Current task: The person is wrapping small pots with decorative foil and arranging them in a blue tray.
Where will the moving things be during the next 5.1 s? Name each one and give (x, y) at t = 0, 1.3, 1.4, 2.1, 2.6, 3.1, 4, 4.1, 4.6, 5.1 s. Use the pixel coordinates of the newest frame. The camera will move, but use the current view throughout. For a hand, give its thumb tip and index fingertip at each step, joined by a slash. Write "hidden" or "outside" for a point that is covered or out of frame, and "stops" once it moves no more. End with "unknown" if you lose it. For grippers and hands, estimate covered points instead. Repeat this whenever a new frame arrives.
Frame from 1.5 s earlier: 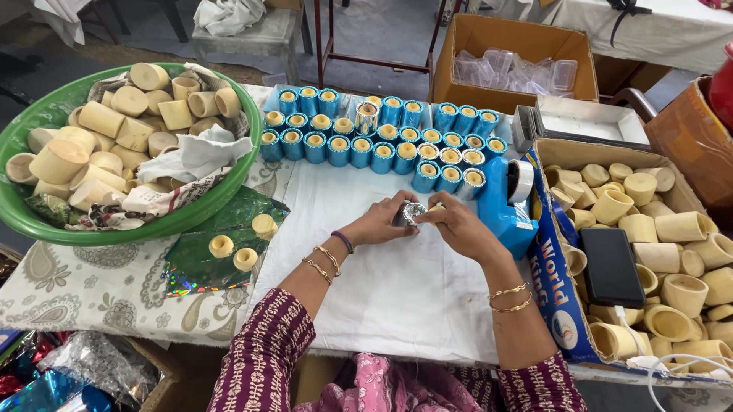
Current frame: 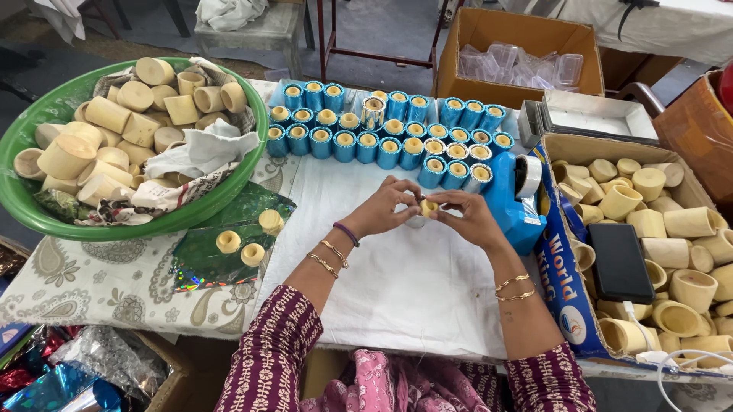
foil-wrapped small pot: (416, 216) (417, 216) (416, 216) (416, 215) (417, 216) (421, 216) (412, 208) (412, 207) (412, 204) (415, 199)
small wooden pot insert: (428, 208) (430, 203) (425, 213) (420, 206) (421, 205) (423, 211) (415, 203) (415, 203) (413, 201) (417, 196)
left hand: (417, 214)/(419, 214) (419, 213)/(414, 210) (418, 210)/(413, 210) (413, 200)/(426, 196) (418, 204)/(426, 196) (418, 202)/(422, 193) (400, 186)/(398, 176) (391, 184)/(391, 178) (420, 220)/(414, 190) (416, 212)/(416, 187)
right hand: (431, 215)/(426, 198) (434, 211)/(435, 204) (428, 224)/(428, 213) (421, 214)/(421, 205) (426, 210)/(423, 205) (426, 230)/(428, 185) (414, 229)/(424, 181) (414, 224)/(423, 181) (408, 220)/(417, 201) (410, 231)/(419, 209)

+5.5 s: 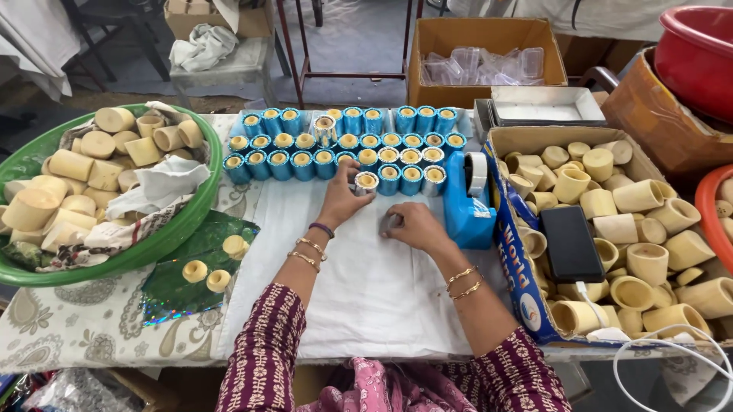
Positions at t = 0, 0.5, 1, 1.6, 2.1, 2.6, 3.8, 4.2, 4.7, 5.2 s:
plain wooden pot: (31, 209) (31, 209) (31, 209) (29, 213) (42, 143) (366, 230) (372, 221) (385, 204) (386, 218) (357, 220)
white wiping cloth: (164, 187) (164, 187) (164, 187) (164, 187) (164, 187) (164, 187) (366, 209) (366, 206) (366, 210) (347, 229)
left hand: (374, 196)/(356, 165) (364, 197)/(344, 173) (183, 157)/(172, 151) (74, 185)/(40, 167) (80, 162)/(41, 148) (351, 216)/(349, 203) (368, 215)/(375, 199) (383, 226)/(370, 201) (389, 238)/(400, 223) (358, 207)/(368, 201)
right hand: (385, 236)/(388, 216) (383, 239)/(386, 219) (374, 270)/(380, 259) (366, 265)/(377, 256) (385, 218)/(393, 211) (359, 239)/(363, 206) (372, 222)/(375, 204) (413, 184)/(395, 191) (401, 200)/(382, 198) (360, 232)/(374, 206)

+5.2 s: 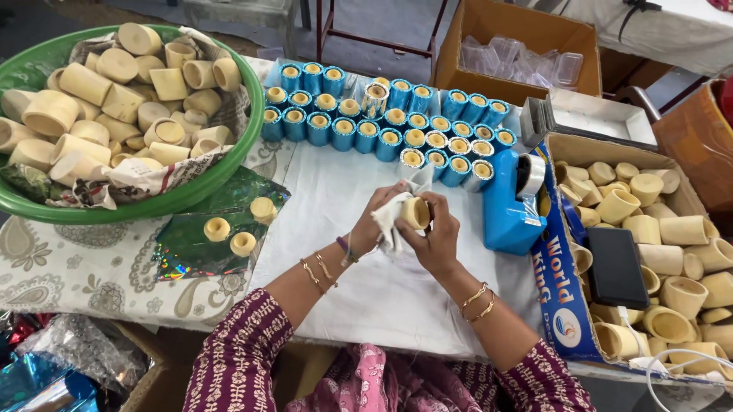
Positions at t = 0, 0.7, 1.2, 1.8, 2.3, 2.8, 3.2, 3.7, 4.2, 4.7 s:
plain wooden pot: (415, 213) (422, 225) (430, 217) (422, 211) (416, 207) (412, 196) (403, 206) (406, 204) (410, 201) (403, 208)
white wiping cloth: (391, 217) (411, 221) (429, 228) (395, 214) (421, 224) (405, 203) (379, 201) (422, 209) (383, 227) (382, 218)
left hand: (400, 195)/(408, 190) (423, 206)/(415, 203) (432, 244)/(425, 236) (388, 183)/(396, 199) (425, 222)/(414, 215) (396, 191)/(395, 187) (398, 208)/(393, 197) (421, 212)/(423, 188) (390, 186)/(410, 208) (387, 200)/(394, 200)
right hand: (399, 222)/(420, 197) (437, 198)/(422, 186) (435, 195)/(416, 212) (403, 227)/(406, 203) (428, 207)/(411, 199) (420, 205)/(417, 194) (399, 221)/(406, 217) (420, 204)/(415, 199) (407, 217)/(415, 210) (403, 228)/(409, 223)

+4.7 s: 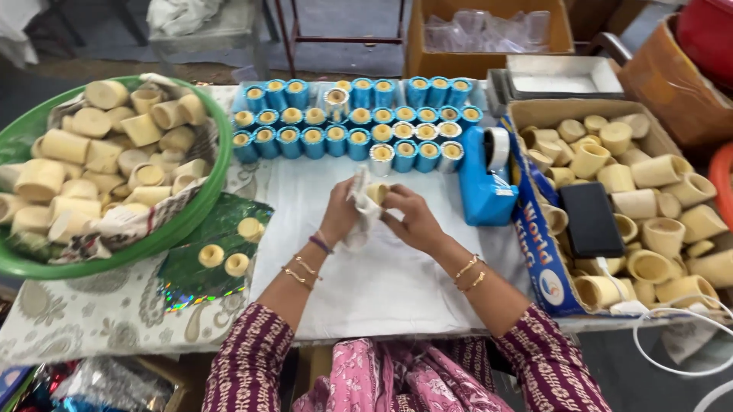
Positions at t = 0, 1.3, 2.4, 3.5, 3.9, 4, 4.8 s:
plain wooden pot: (377, 196) (370, 211) stops
white wiping cloth: (362, 208) (128, 149) (126, 199) stops
blue holographic foil sheet: hidden hidden hidden (369, 240) (344, 239) (344, 241) (347, 229)
left hand: (362, 191)/(368, 189) (134, 157)/(108, 153) (195, 260)/(188, 262) (341, 226)/(354, 232) (345, 237)/(328, 207) (341, 235)/(335, 221) (333, 248)/(337, 238)
right hand: (380, 215)/(384, 209) (366, 222)/(374, 196) (366, 231)/(369, 200) (376, 228)/(369, 211) (375, 219)/(369, 211) (381, 220)/(370, 207) (384, 229)/(372, 230)

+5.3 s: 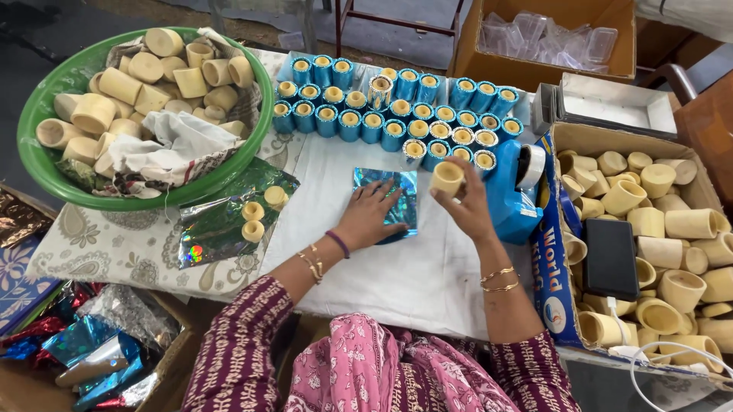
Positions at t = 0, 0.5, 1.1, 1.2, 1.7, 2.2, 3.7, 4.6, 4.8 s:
plain wooden pot: (447, 180) (399, 199) (406, 195) (407, 194) (410, 197) (420, 198) (461, 190) (423, 198) (418, 200)
blue holographic foil sheet: (387, 199) (398, 197) (404, 190) (405, 189) (410, 192) (422, 199) (414, 186) (406, 193) (406, 194)
left hand: (405, 229)/(400, 191) (392, 193)/(402, 174) (404, 233)/(408, 184) (402, 227)/(409, 189) (406, 225)/(408, 202) (406, 222)/(403, 193) (407, 222)/(402, 214) (411, 218)/(408, 202) (408, 214)/(405, 203)
right hand: (430, 195)/(445, 164) (395, 226)/(404, 191) (416, 224)/(415, 218) (415, 222)/(415, 200) (413, 220)/(418, 204) (417, 215)/(417, 195) (425, 234)/(425, 205) (426, 210)/(426, 205) (515, 194)/(511, 188)

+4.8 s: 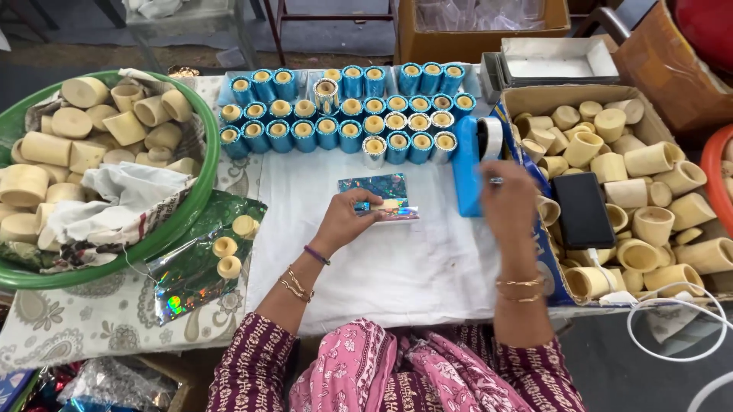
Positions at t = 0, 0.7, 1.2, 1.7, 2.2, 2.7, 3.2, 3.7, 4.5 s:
blue holographic foil sheet: (378, 196) (374, 197) (376, 196) (378, 194) (367, 196) (366, 199) (376, 202) (378, 201) (382, 212)
right hand: (483, 174)/(478, 169) (504, 164)/(506, 165) (504, 198)/(517, 176) (455, 208)/(459, 179) (396, 211)/(387, 190) (388, 209)/(386, 195) (385, 206)/(390, 187) (398, 179)/(405, 174) (391, 224)/(384, 191)

